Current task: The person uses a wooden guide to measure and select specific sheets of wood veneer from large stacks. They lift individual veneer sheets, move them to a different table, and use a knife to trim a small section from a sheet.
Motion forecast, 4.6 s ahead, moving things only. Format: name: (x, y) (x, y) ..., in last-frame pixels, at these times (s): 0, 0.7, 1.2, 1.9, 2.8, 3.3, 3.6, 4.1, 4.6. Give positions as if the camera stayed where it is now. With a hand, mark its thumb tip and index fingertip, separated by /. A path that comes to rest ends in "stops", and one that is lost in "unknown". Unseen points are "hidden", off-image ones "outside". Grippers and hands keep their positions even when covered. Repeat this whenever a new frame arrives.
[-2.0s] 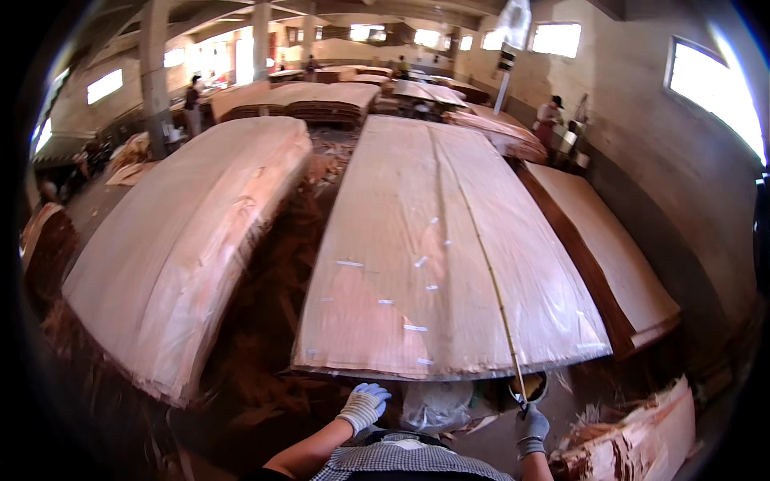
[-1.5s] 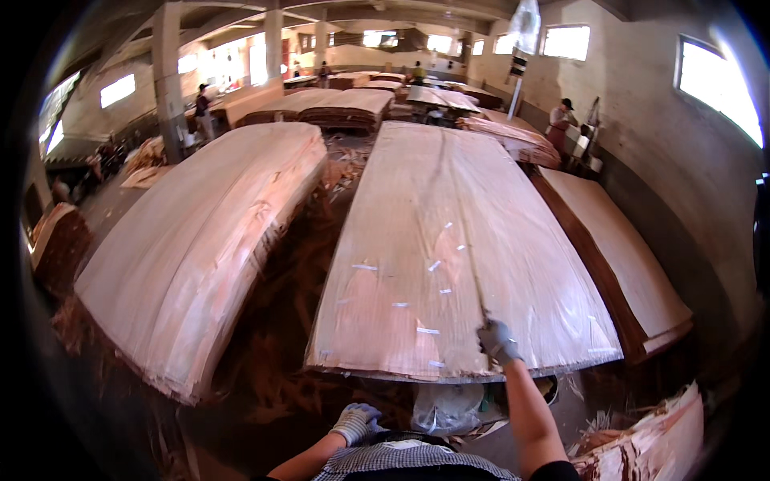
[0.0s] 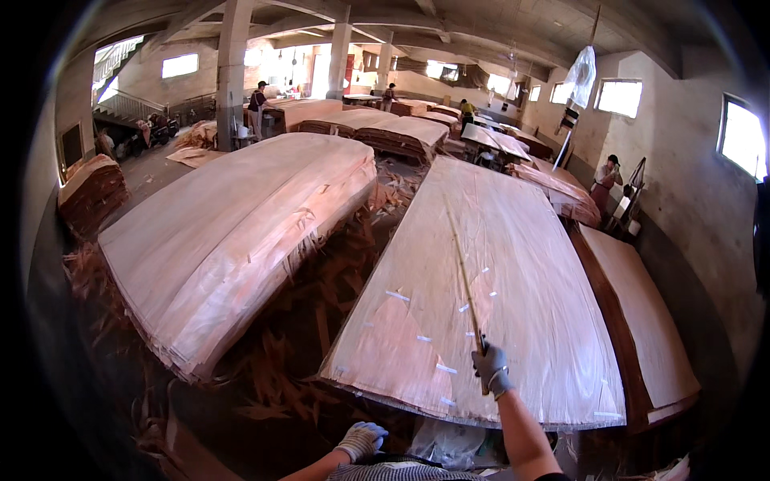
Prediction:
long bamboo stick: (463, 267) (430, 279) (352, 287) (279, 287) (271, 301) (310, 321) (305, 330) (291, 334) (234, 369)
veneer sheet with tape patches: (487, 283) (487, 283) (487, 283) (487, 283) (479, 288) (502, 302) (490, 306) (479, 312) (479, 312)
small veneer scrap: hidden hidden hidden hidden hidden (393, 372) (403, 392) (392, 408) (311, 382)
small dark knife: (482, 344) (477, 417) (473, 465) hidden hidden hidden hidden hidden hidden
left hand: (382, 441)/(386, 434) (383, 442)/(387, 435) (381, 367)/(387, 355) (368, 329)/(362, 321) (340, 362)/(333, 357) (401, 320)/(407, 322) (395, 369)/(378, 354) (359, 384)/(353, 376) (299, 389)/(285, 378)
right hand: (474, 353)/(475, 355) (463, 426)/(468, 428) (466, 475)/(472, 464) (449, 441)/(451, 440) (456, 455)/(458, 452) outside outside outside/(444, 480) outside/(421, 477)

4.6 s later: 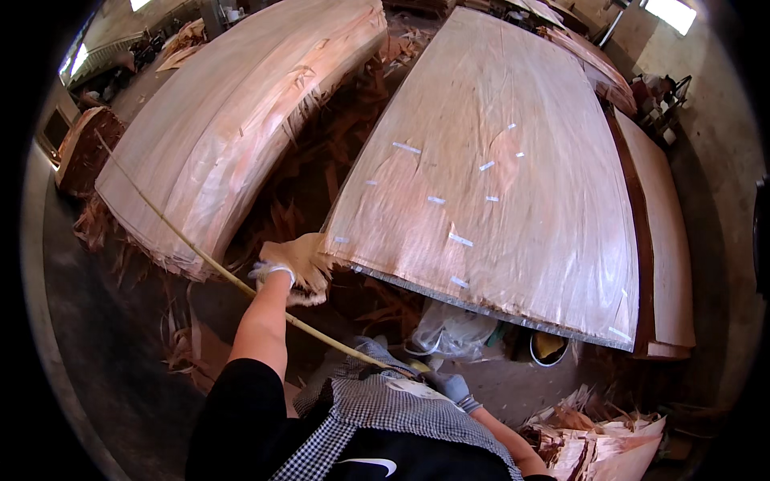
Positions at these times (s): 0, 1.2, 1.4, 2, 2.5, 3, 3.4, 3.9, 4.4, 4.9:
long bamboo stick: (217, 265) (387, 180) (465, 320) (483, 333) (507, 309) (616, 323) (653, 345) (685, 364) (696, 361) hidden
veneer sheet with tape patches: (496, 174) (546, 154) (558, 160) (528, 146) (552, 161) (622, 213) (652, 237) (682, 256) (693, 272) (701, 274)
small dark knife: hidden (454, 387) (462, 385) (485, 378) (512, 322) (622, 335) (656, 353) (689, 361) (700, 358) (711, 352)
left hand: (292, 269)/(277, 258) (487, 213)/(493, 203) (395, 159)/(414, 149) (341, 223)/(345, 223) (372, 237)/(369, 240) (505, 264)/(497, 268) (582, 288)/(573, 289) (637, 323)/(630, 324) (662, 330)/(656, 330) (663, 315)/(658, 312)
right hand: (421, 387)/(422, 373) (444, 391)/(447, 383) (466, 414)/(466, 411) (472, 380)/(473, 379) (498, 323)/(496, 331) (614, 339)/(607, 339) (653, 354)/(648, 357) (688, 361)/(685, 361) (699, 358)/(697, 359) (709, 352)/(708, 353)

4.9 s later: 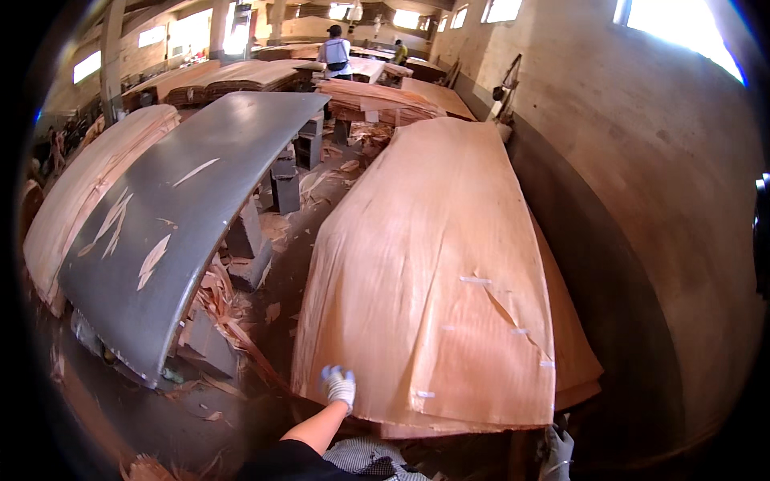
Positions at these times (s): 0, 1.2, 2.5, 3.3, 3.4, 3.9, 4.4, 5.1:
veneer sheet with tape patches: (433, 271) (482, 307) (474, 296) (457, 332) (455, 339) (463, 349) (465, 349) (473, 333)
small dark knife: (562, 423) (584, 387) (570, 378) (568, 388) (564, 389) (559, 393) (560, 393) hidden
left hand: (349, 371)/(337, 367) (423, 412)/(427, 406) (377, 402)/(375, 403) (384, 412)/(385, 413) (383, 414)/(381, 416) (378, 414)/(373, 418) (381, 416)/(385, 422) (415, 410)/(403, 424)
right hand: (551, 426)/(552, 428) (581, 386)/(578, 388) (564, 379)/(565, 377) (566, 391)/(567, 383) (561, 390)/(562, 384) (556, 396)/(559, 390) (559, 397)/(562, 389) (546, 434)/(548, 428)

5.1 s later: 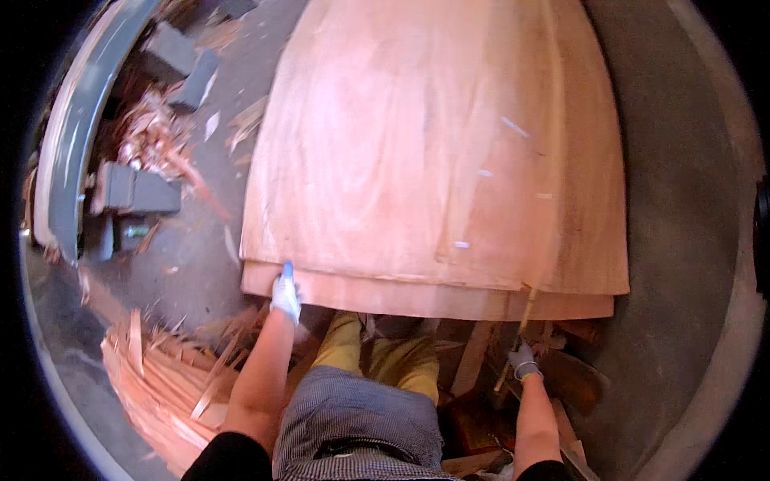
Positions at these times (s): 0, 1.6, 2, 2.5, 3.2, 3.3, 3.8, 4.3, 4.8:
long bamboo stick: (529, 307) (607, 227) (625, 154) (602, 103) (515, 91) (529, 87) (447, 95) (234, 88) (81, 69)
veneer sheet with tape patches: (433, 144) (454, 65) stops
small dark knife: hidden (573, 358) (577, 368) (551, 353) (495, 320) (497, 315) (407, 314) (256, 264) (102, 170)
left hand: (290, 262)/(289, 274) (392, 279)/(386, 256) (388, 333)/(377, 308) (317, 394)/(320, 388) (230, 370)/(234, 369) (234, 370)/(236, 366) (186, 361)/(188, 355) (163, 365)/(163, 358) (101, 301)/(106, 294)
right hand: (507, 354)/(516, 344) (573, 355)/(575, 358) (574, 364)/(576, 367) (559, 299)/(558, 304) (493, 314)/(485, 324) (489, 301)/(479, 315) (405, 305)/(393, 319) (245, 245)/(246, 264) (101, 168)/(102, 176)

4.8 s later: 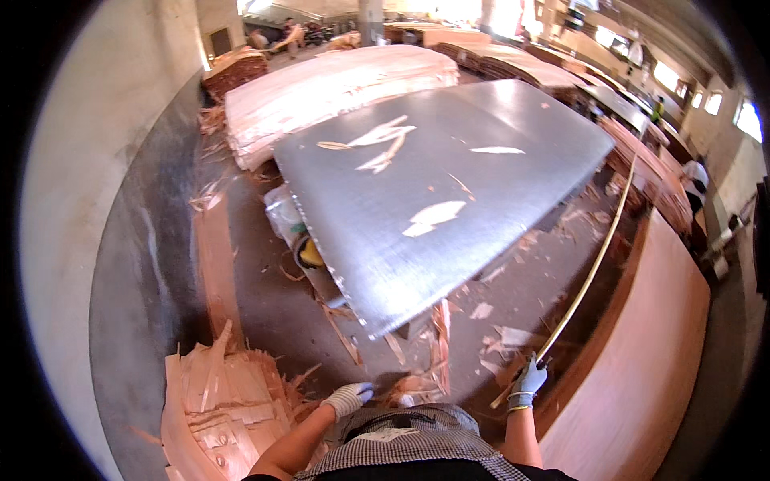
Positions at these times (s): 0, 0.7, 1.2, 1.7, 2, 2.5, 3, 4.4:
long bamboo stick: (596, 265) (413, 150) (356, 110) (298, 89) (282, 89) (263, 95) (259, 100) (270, 91)
plain veneer sheet: (331, 82) (331, 82) (331, 82) (331, 82) (331, 82) (331, 82) (331, 82) (276, 101)
small dark knife: (541, 363) (374, 224) (309, 159) (263, 119) (247, 120) (235, 121) (257, 143) (247, 146)
left hand: (370, 394)/(370, 386) (261, 281)/(265, 277) (219, 221)/(223, 223) (181, 251)/(181, 259) (191, 182)/(191, 186) (216, 129)/(219, 131) (223, 119)/(224, 121) (223, 111)/(227, 106)
right hand: (534, 353)/(532, 362) (366, 219)/(364, 226) (305, 156)/(305, 160) (261, 117)/(261, 121) (246, 120)/(244, 123) (231, 122)/(231, 126) (253, 143)/(256, 144) (246, 144)/(247, 146)

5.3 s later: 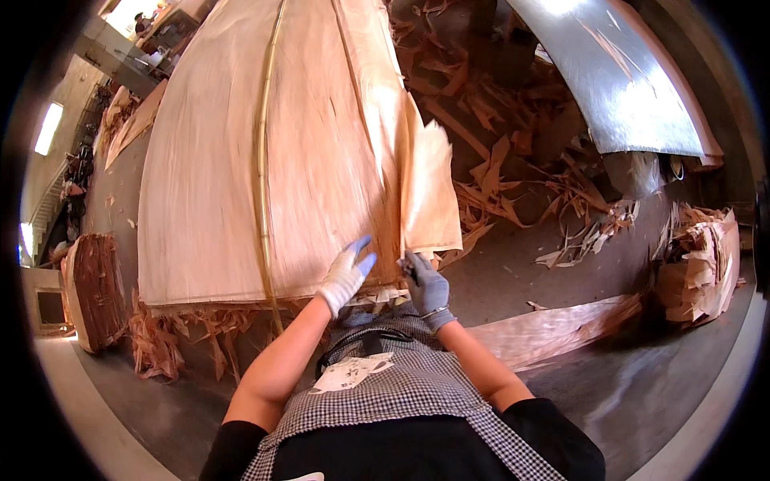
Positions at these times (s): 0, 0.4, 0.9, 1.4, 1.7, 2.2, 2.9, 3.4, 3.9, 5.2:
long bamboo stick: (261, 150) (261, 150) (263, 293) (323, 310) (272, 285) (436, 215) (472, 276) (582, 288) hidden hidden
plain veneer sheet: (313, 150) (293, 160) (225, 187) (196, 184) (126, 222) (180, 186) (189, 194) (368, 133) (552, 47) (627, 61)
small dark knife: (408, 266) (445, 275) (256, 310) (288, 289) (184, 270) (389, 250) (444, 354) (581, 348) (670, 241) hidden
left hand: (375, 256)/(368, 236) (338, 224)/(340, 223) (163, 253)/(167, 247) (204, 292)/(208, 287) (189, 310)/(211, 312) (194, 297)/(206, 287) (185, 321)/(189, 308) (243, 300)/(246, 278) (461, 131)/(462, 128) (615, 126)/(609, 126)
right hand: (414, 272)/(415, 253) (430, 279)/(432, 267) (256, 317)/(255, 306) (278, 293)/(285, 288) (178, 278)/(189, 283) (377, 259)/(380, 261) (436, 316)/(441, 316) (585, 317)/(587, 319) (669, 216)/(670, 218) (692, 148)/(693, 145)

